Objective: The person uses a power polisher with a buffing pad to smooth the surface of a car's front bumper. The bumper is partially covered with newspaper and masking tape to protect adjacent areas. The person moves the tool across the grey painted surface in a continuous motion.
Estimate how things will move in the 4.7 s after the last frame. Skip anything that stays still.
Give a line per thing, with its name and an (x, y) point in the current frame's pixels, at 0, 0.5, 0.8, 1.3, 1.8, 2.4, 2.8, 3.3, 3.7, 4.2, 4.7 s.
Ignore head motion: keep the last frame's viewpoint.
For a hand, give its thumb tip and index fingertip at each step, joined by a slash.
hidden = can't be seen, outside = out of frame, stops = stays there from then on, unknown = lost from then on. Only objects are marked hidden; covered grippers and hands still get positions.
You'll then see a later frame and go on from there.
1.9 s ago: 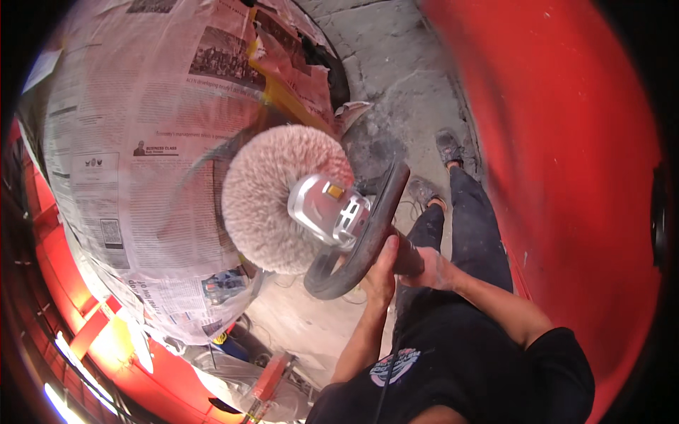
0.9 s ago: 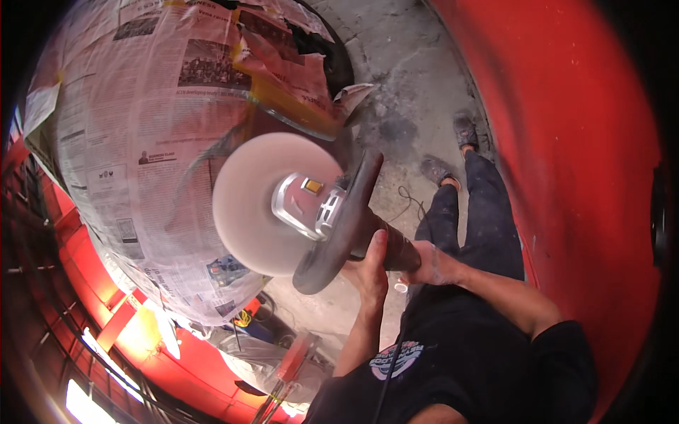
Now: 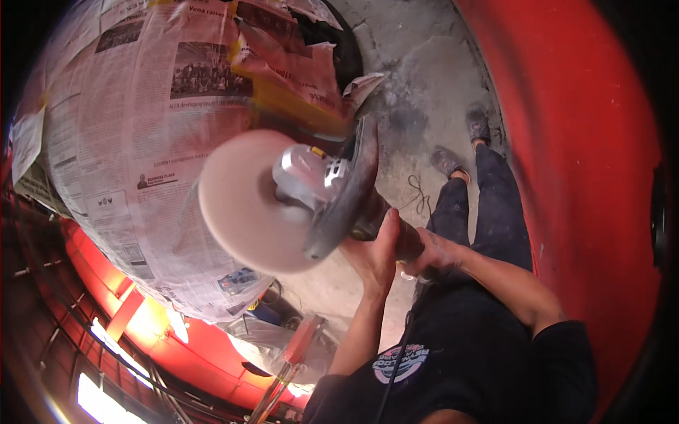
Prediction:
power polisher with wool buffing pad: (320, 191) (318, 174) (318, 174) (326, 190) (327, 193) (317, 177) (324, 187) (325, 192) (323, 196) (313, 173) (322, 190)
left hand: (396, 211)/(345, 190) (391, 201)/(348, 182) (391, 202)/(351, 183) (396, 212)/(361, 193) (399, 212)/(359, 192) (393, 204)/(355, 184) (396, 209)/(361, 191) (398, 209)/(358, 189) (397, 213)/(355, 191) (389, 202)/(350, 180) (400, 211)/(355, 194)
right hand: (410, 270)/(406, 263) (407, 272)/(387, 257) (406, 270)/(392, 258) (412, 275)/(399, 263) (414, 273)/(404, 263) (410, 271)/(398, 261) (413, 273)/(405, 263) (415, 270)/(409, 262) (414, 273)/(404, 263) (406, 267)/(395, 256) (417, 270)/(409, 261)

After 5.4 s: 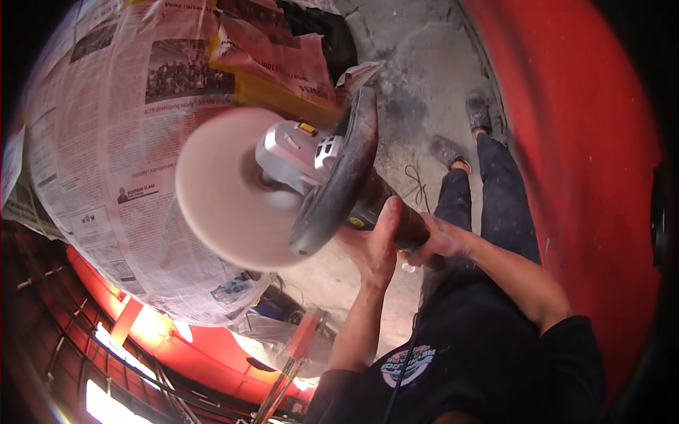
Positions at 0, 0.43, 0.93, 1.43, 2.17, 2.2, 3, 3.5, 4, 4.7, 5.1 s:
power polisher with wool buffing pad: (310, 170) (310, 176) (322, 202) (316, 176) (353, 281) (359, 281) (397, 283) (406, 292) stops
left hand: (395, 200)/(339, 175) (403, 209)/(328, 181) (405, 219)/(341, 195) (406, 209)/(333, 181) (387, 321)/(378, 290) (387, 322)/(379, 291) (415, 304)/(390, 296) (433, 310)/(408, 303) (435, 309)/(416, 306) stops
right hand: (418, 264)/(405, 253) (417, 267)/(405, 255) (426, 271)/(419, 261) (421, 264)/(412, 252) (409, 318)/(400, 310) (413, 318)/(404, 311) (442, 155)/(437, 149) (433, 134)/(426, 131) (433, 131)/(427, 129) (435, 130)/(429, 128) (441, 140)/(435, 134)

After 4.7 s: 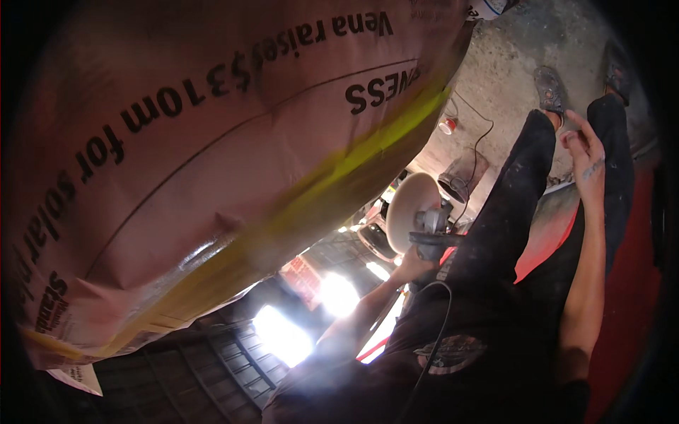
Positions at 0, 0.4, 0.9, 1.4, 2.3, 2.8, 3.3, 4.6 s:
power polisher with wool buffing pad: (424, 225) (429, 218) (434, 203) (383, 212) (380, 232) (379, 221) (425, 206) (393, 138)
left hand: (437, 263)/(427, 242) (439, 254)/(433, 234) (448, 227)/(447, 215) (411, 234)/(402, 224) (377, 251)/(380, 227) (389, 234)/(395, 219) (506, 254)/(512, 253) (448, 180)/(446, 177)
right hand: (571, 133)/(566, 114) (566, 139)/(565, 119) (566, 219)/(572, 199) (453, 264)/(444, 238) (418, 270)/(425, 244) (409, 268)/(417, 255) (439, 242)/(450, 241) (389, 159)/(397, 159)

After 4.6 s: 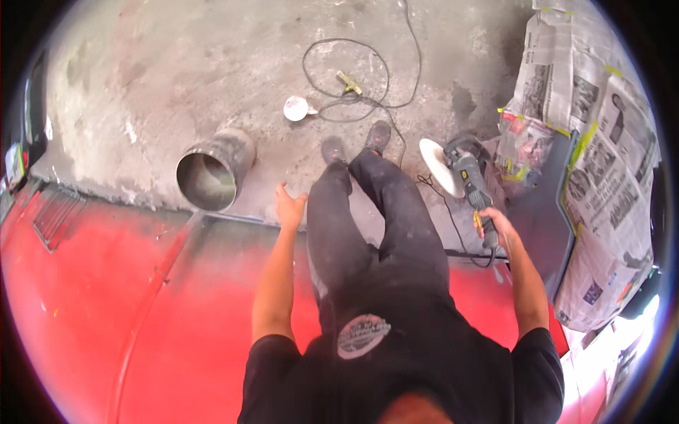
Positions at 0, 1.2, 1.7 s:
power polisher with wool buffing pad: (467, 178) (444, 175) (441, 180)
black power cord: (377, 101) (356, 97) (347, 96)
left hand: (304, 196)/(282, 182) (324, 102)/(326, 101) (294, 104)/(293, 106)
right hand: (482, 213)/(476, 216) (452, 213)/(446, 215) (450, 218)/(443, 219)

